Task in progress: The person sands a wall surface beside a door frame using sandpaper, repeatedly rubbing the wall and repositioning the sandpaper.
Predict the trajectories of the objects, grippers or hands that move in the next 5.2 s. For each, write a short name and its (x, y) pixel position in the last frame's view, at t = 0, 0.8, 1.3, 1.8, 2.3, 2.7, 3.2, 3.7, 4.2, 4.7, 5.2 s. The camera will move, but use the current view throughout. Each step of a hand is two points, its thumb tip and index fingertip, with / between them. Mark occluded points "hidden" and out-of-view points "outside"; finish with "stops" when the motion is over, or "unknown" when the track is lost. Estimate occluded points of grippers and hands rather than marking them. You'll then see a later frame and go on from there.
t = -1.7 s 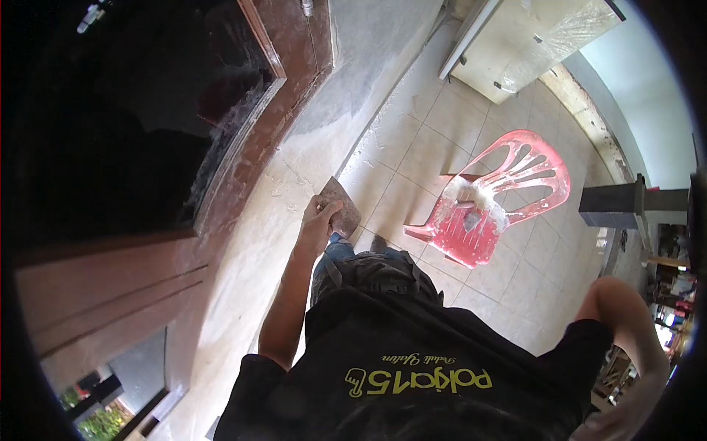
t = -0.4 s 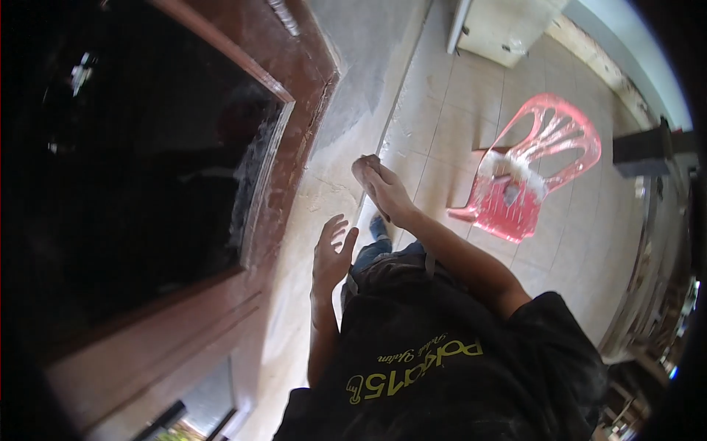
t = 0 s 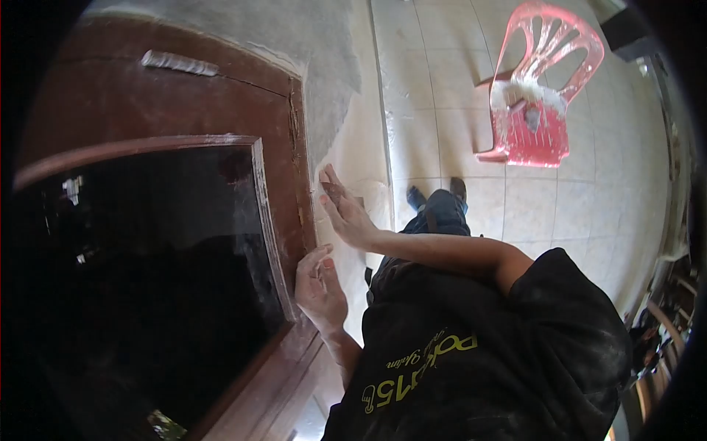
narrow brown sandpaper piece: (335, 195) (342, 176) (339, 188) (332, 200) (337, 186) (344, 193) (345, 185) (351, 167) (353, 180) (357, 151) (356, 165)
left hand: (331, 259)/(328, 250) (336, 254)/(334, 248) (336, 249)/(333, 243) (332, 248)/(330, 243) (328, 252)/(327, 248) (329, 250)/(328, 245) (331, 250)/(327, 246) (330, 249)/(330, 244) (346, 239)/(342, 237) (350, 235)/(350, 232) (363, 240)/(360, 237)
right hand: (324, 193)/(328, 166) (327, 171)/(329, 153) (329, 175)/(328, 161) (323, 189)/(321, 174) (321, 180)/(326, 160) (324, 180)/(325, 165) (329, 170)/(332, 160) (334, 155)/(341, 144) (336, 163)/(340, 149) (340, 141)/(343, 131) (340, 158)/(341, 143)

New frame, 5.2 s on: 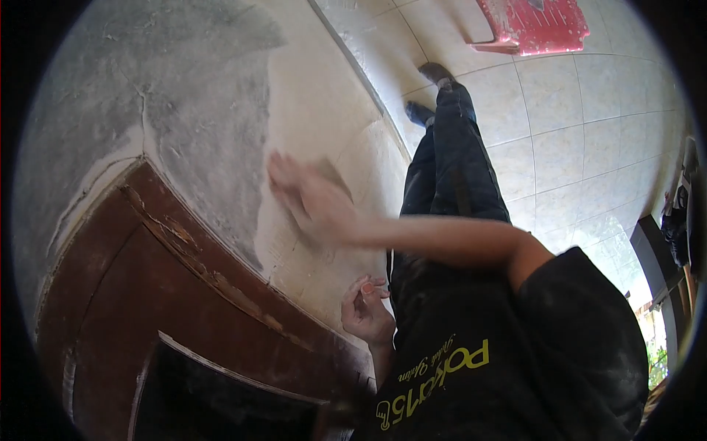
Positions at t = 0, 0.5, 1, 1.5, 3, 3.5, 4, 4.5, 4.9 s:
narrow brown sandpaper piece: (312, 185) (306, 185) (319, 212) (320, 225) (357, 187) (319, 152) (290, 145) (306, 169) (293, 148)
left hand: (366, 287)/(363, 279) (358, 288)/(356, 281) (367, 305)/(363, 300) (362, 313)/(359, 308) (342, 212)/(343, 189) (379, 207)/(376, 195) (382, 212)/(381, 202) (382, 212)/(379, 200) (380, 218)/(371, 205)
right hand: (281, 195)/(274, 163) (268, 194)/(264, 159) (293, 236)/(276, 201) (285, 237)/(274, 201) (366, 151)/(340, 167) (292, 162)/(282, 135) (270, 172)/(262, 139) (286, 194)/(274, 164) (270, 166)/(260, 134)

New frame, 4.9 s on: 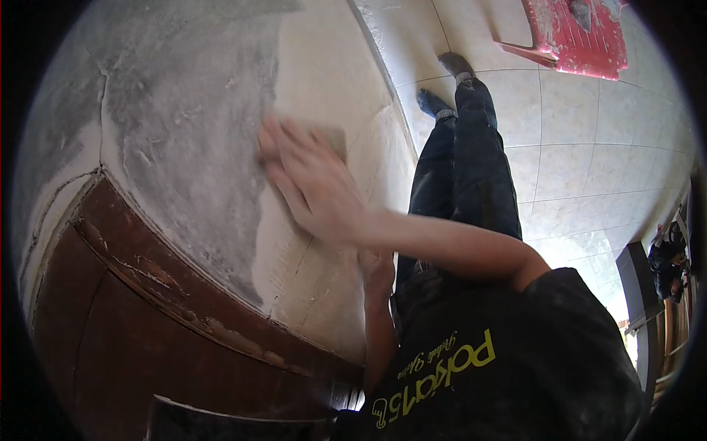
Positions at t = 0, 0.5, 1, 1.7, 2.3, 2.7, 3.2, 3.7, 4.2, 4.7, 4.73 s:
narrow brown sandpaper piece: (306, 149) (321, 195) (373, 126) (495, 122) (450, 153) (383, 156) (315, 157) (324, 192) (314, 166) (328, 210) (328, 206)
left hand: (393, 232)/(383, 212) (383, 225)/(381, 213) (376, 203)/(394, 173) (480, 139)/(457, 111) (427, 175)/(399, 160) (384, 181)/(345, 178) (412, 200)/(395, 189) (406, 211)/(392, 199) (405, 207)/(394, 194) (409, 208)/(402, 197) (408, 208)/(401, 197)
right hand: (275, 169)/(265, 125) (288, 227)/(280, 183) (406, 97)/(368, 101) (516, 135)/(514, 75) (471, 126)/(456, 114) (376, 169)/(356, 146) (282, 190)/(273, 145) (294, 232)/(279, 188) (278, 206)/(261, 157) (299, 242)/(280, 201) (296, 235)/(276, 193)

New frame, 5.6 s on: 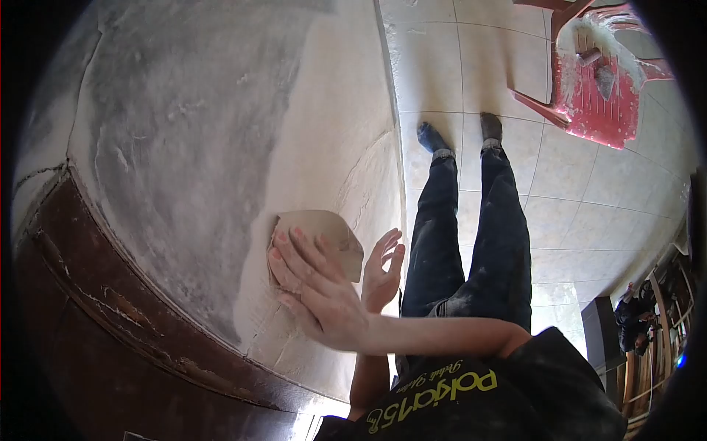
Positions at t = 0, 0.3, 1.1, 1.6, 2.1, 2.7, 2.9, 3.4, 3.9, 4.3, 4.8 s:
narrow brown sandpaper piece: (317, 247) (320, 248) (558, 112) (592, 85) stops
wide dusty brown sandpaper piece: (604, 82) (604, 82) (604, 82) (607, 81) (627, 95) (559, 148) (525, 158) (436, 168) (379, 154) (293, 166) (310, 219)
left hand: (401, 245)/(396, 230) (401, 243)/(395, 228) (474, 238)/(463, 222) (525, 224)/(514, 213) (544, 207)/(533, 193) (548, 155)/(525, 134) (514, 163)/(497, 149) (418, 192)/(416, 175) (426, 232)/(413, 213) (403, 223)/(398, 214) (399, 218)/(397, 210)
right hand: (279, 293)/(267, 251) (284, 299)/(267, 258) (584, 117)/(571, 115) (612, 83)/(616, 92) (634, 102)/(625, 90) (562, 156)/(546, 153) (539, 144)/(521, 150) (486, 168)/(453, 165) (374, 189)/(364, 163) (266, 186)/(269, 130) (291, 245)/(286, 194)

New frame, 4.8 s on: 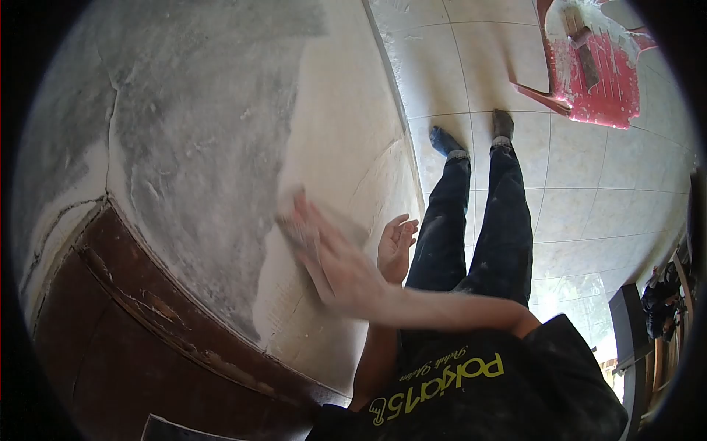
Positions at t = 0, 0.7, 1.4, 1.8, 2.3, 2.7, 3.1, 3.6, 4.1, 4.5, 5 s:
wide dusty brown sandpaper piece: (319, 229) (330, 198) (417, 190) (434, 232) (409, 246) (398, 280) (302, 312) (311, 277) (306, 269) (319, 280) (317, 253)
left hand: (408, 223)/(407, 215) (406, 220)/(407, 215) (377, 208)/(381, 188) (405, 219)/(399, 209) (367, 228)/(388, 209) (363, 251)/(382, 228) (379, 269)/(390, 246) (394, 248)/(401, 238) (386, 250)/(392, 239) stops
right hand: (302, 253)/(295, 208) (303, 221)/(298, 179) (430, 168)/(410, 168) (427, 204)/(416, 165) (394, 225)/(397, 214) (387, 233)/(391, 210) (325, 281)/(289, 244) (320, 284)/(286, 250) (315, 282)/(278, 242) (320, 289)/(285, 252) (307, 283)/(280, 236)

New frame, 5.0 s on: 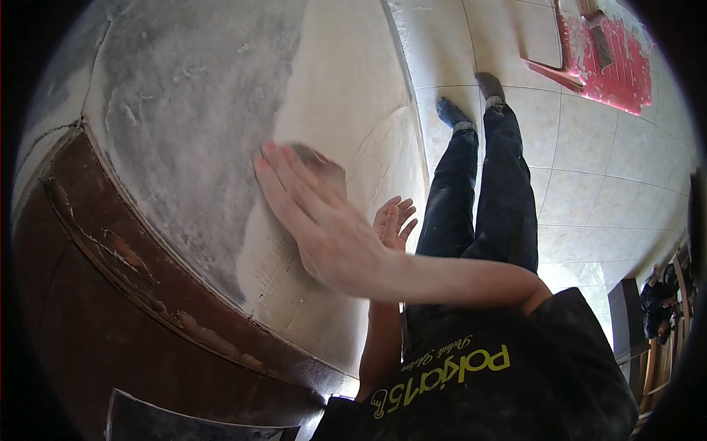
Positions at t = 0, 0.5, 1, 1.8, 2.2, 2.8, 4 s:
wide dusty brown sandpaper piece: (313, 178) (321, 196) (329, 228) (316, 171) (326, 216) (319, 200) (321, 197)
left hand: (390, 208)/(396, 199) (427, 211)/(422, 204) (444, 218)/(435, 207) (423, 217)/(413, 211) (419, 218)/(413, 209) (415, 221)/(408, 211) (417, 222)/(409, 213)
right hand: (302, 237)/(272, 177) (305, 238)/(272, 180) (314, 261)/(281, 209) (299, 228)/(269, 172) (309, 251)/(278, 198) (299, 239)/(272, 183) (317, 228)/(282, 179)

